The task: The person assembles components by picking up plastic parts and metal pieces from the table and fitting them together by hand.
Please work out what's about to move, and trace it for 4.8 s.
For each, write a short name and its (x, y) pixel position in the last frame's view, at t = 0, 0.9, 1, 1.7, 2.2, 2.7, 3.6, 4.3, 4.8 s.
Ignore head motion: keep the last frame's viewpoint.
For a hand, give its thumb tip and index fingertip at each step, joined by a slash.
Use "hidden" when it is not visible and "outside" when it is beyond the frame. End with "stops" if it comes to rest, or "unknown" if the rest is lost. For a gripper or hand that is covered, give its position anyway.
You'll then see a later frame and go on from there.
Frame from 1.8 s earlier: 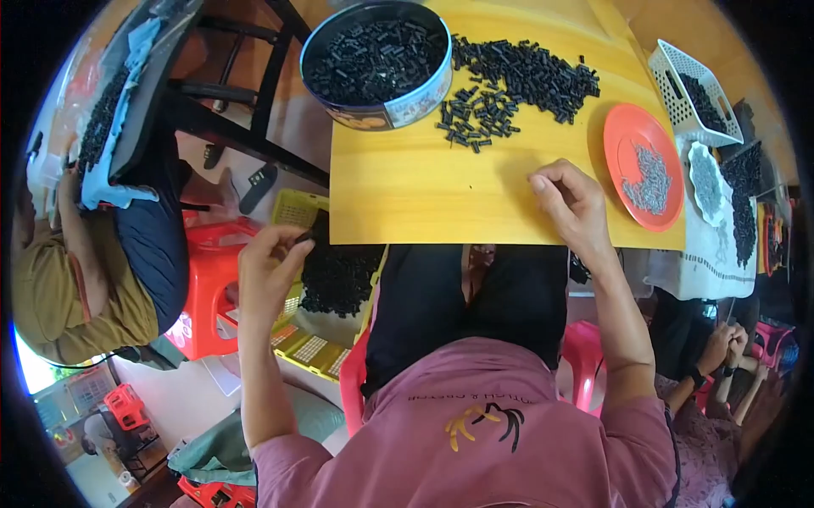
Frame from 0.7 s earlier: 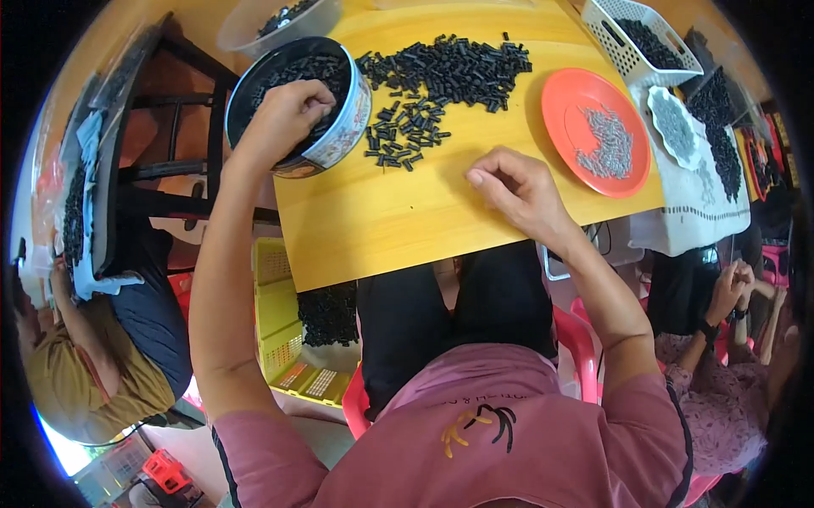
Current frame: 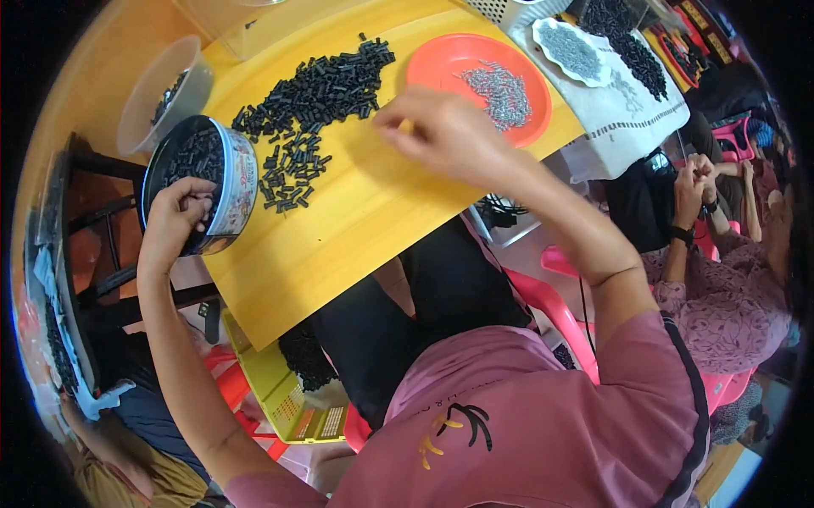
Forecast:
black plastic sleeve: hidden (319, 238) (330, 240) (386, 232) (383, 229) (398, 200) (392, 187) (382, 200) (376, 201)
left hand: (206, 203)/(212, 189) (320, 248)/(317, 225) (330, 248)/(326, 225) (378, 236)/(381, 224) (377, 232)/(378, 221) (388, 203)/(392, 193) (378, 196)/(384, 181) (369, 208)/(373, 192) (361, 216)/(363, 194)
right hand: (394, 133)/(390, 124) (479, 93)/(484, 89) (477, 92)/(481, 88) (470, 67)/(466, 55) (470, 96)/(466, 88) (468, 100)/(472, 90) (475, 91)/(473, 83) (455, 111)/(453, 104) (393, 191)/(379, 185)

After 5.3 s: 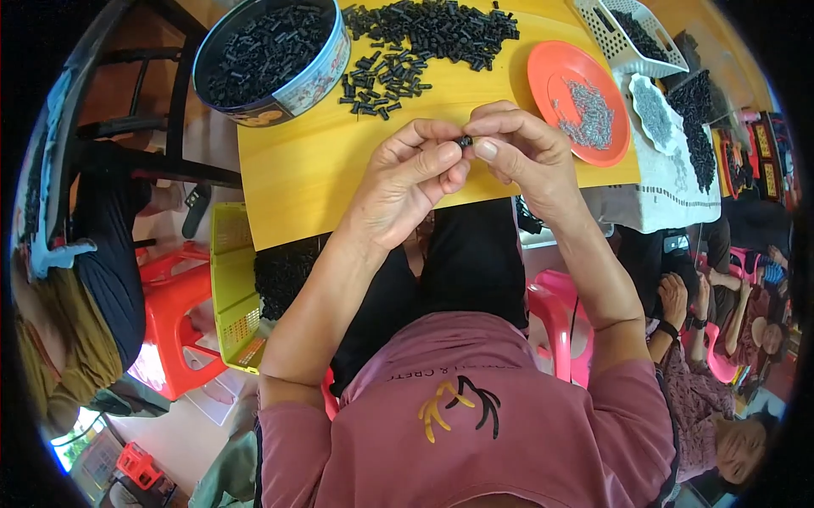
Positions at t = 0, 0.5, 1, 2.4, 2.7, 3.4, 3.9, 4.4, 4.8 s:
black plastic sleeve: (463, 142) (408, 152) hidden (436, 131) (438, 128) (444, 133) (446, 131) (450, 136) (454, 139)
black plastic plunger pin: hidden hidden (443, 93) (447, 120) (449, 120) (458, 128) (458, 129) (465, 134) (471, 138)
left hand: (445, 149)/(454, 133) (393, 162)/(400, 143) unknown
right hand: (481, 146)/(471, 130) (444, 88)/(443, 79) (456, 97)/(456, 95) (459, 123)/(444, 106) (454, 126)/(454, 108) (467, 139)/(458, 113) (469, 133)/(460, 117) (470, 134)/(460, 130) (485, 126)/(448, 151)

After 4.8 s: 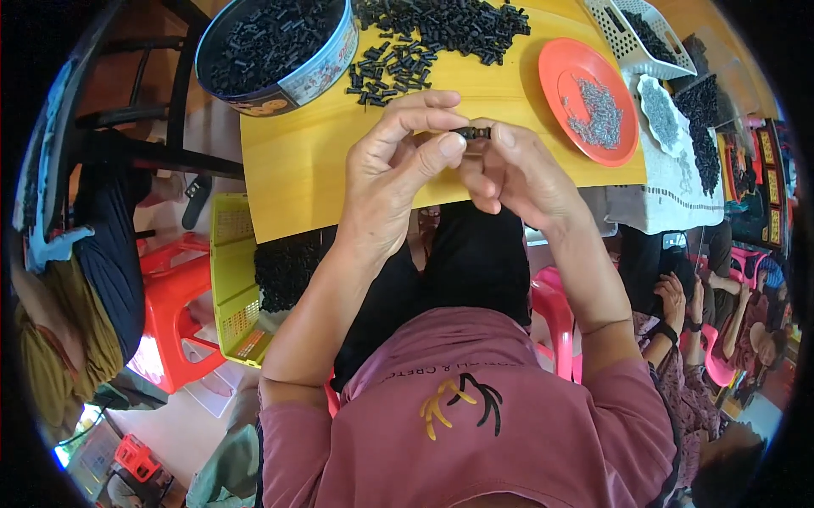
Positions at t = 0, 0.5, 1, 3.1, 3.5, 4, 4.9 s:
black plastic sleeve: (466, 133) (466, 168) (384, 196) hidden hidden hidden hidden
black plastic sleeve: hidden hidden hidden (400, 72) (492, 128) (474, 119) (434, 150)
left hand: (455, 142)/(456, 122) (452, 178)/(460, 159) (380, 205)/(382, 186) (390, 79)/(401, 52) (486, 141)/(486, 116) (462, 113)/(471, 105) (412, 148)/(421, 143)
right hand: (498, 121)/(458, 146) (479, 151)/(466, 172) (425, 171)/(402, 179) (573, 108)/(581, 103) (540, 109)/(524, 88) (526, 126)/(515, 107) (461, 134)/(454, 113)

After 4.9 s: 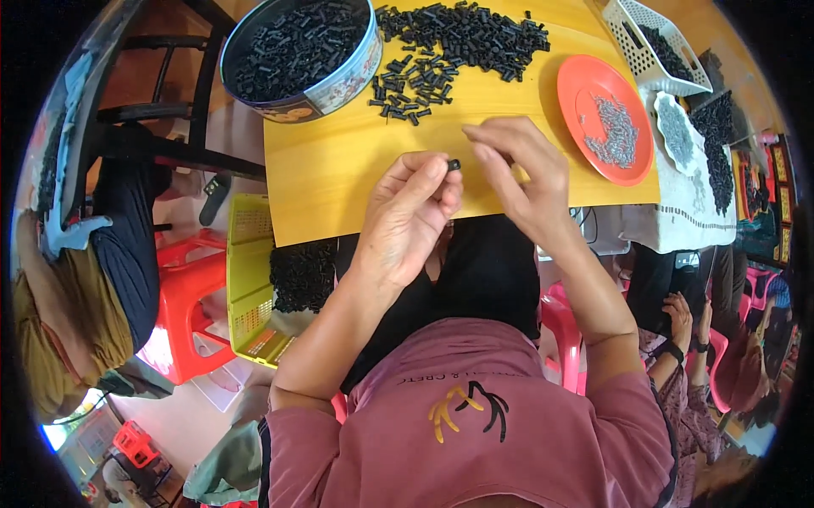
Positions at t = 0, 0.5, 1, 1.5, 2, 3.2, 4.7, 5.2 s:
black plastic sleeve: (453, 165) (408, 167) (422, 152) (444, 164) (456, 164) (493, 212) hidden hidden
black plastic plunger pin: hidden hidden (450, 147) (452, 163) hidden (509, 213) hidden hidden
left hand: (432, 162)/(440, 158) (385, 168)/(400, 160) (401, 156)/(416, 144) (425, 163)/(432, 153) (443, 170)/(441, 159) (483, 222)/(490, 202) (253, 74)/(258, 58) (336, 40)/(335, 32)
right hand: (480, 151)/(473, 129) (449, 130)/(454, 121) (461, 155)/(454, 142) (464, 167)/(463, 153) (471, 151)/(455, 159) (520, 201)/(468, 192) (420, 127)/(425, 120) (426, 127)/(431, 119)

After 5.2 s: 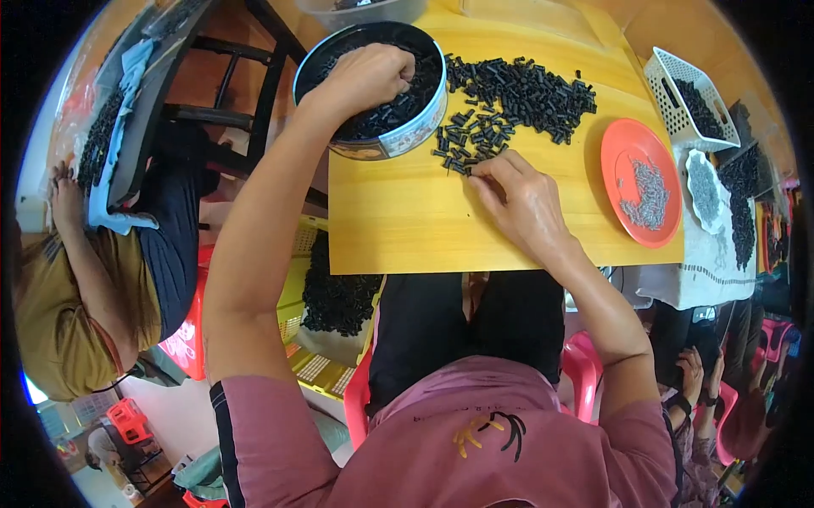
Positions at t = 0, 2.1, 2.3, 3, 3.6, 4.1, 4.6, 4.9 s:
black plastic sleeve: hidden (458, 201) (464, 193) (491, 201) (491, 210) (505, 212) (509, 208) (517, 212)
black plastic plunger pin: hidden (504, 199) (512, 200) (503, 203) (500, 210) (511, 208) (522, 207) (529, 211)
left hand: (401, 82)/(400, 73) (458, 205)/(458, 184) (455, 198)/(457, 177) (477, 205)/(481, 189) (485, 214)/(486, 198) (498, 214)/(502, 212) (500, 216)/(499, 201) (510, 220)/(509, 204)
right hand: (481, 181)/(485, 175) (511, 195)/(502, 183) (518, 194)/(502, 178) (517, 209)/(510, 188) (513, 216)/(506, 201) (522, 224)/(512, 205) (546, 194)/(511, 210) (548, 203)/(495, 230)

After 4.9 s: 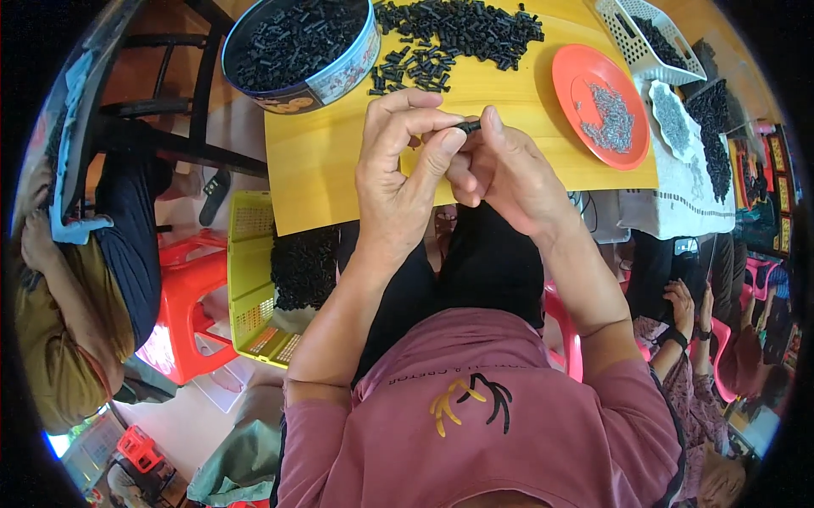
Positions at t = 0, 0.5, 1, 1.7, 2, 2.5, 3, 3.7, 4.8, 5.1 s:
black plastic sleeve: (463, 128) (472, 147) (437, 150) hidden hidden hidden hidden hidden hidden hidden
tangled small metal springs: hidden hidden hidden hidden (589, 91) (625, 91) (616, 92) (612, 88) (607, 86) (603, 92)
left hand: (457, 138)/(453, 122) (468, 160)/(465, 142) (435, 164)/(435, 144) (258, 254)/(248, 234) (408, 180)/(423, 158) (620, 93)/(619, 87) (608, 88)/(601, 85) (602, 81)/(601, 75) (608, 83)/(601, 84) (588, 68)/(574, 73)
right hand: (495, 112)/(442, 152) (491, 119)/(471, 151) (462, 145)/(448, 183) (578, 107)/(581, 100) (594, 93)/(587, 90) (640, 94)/(623, 76) (631, 88)/(627, 68) (628, 91)/(611, 73) (615, 95)/(606, 84) (617, 93)/(614, 79)

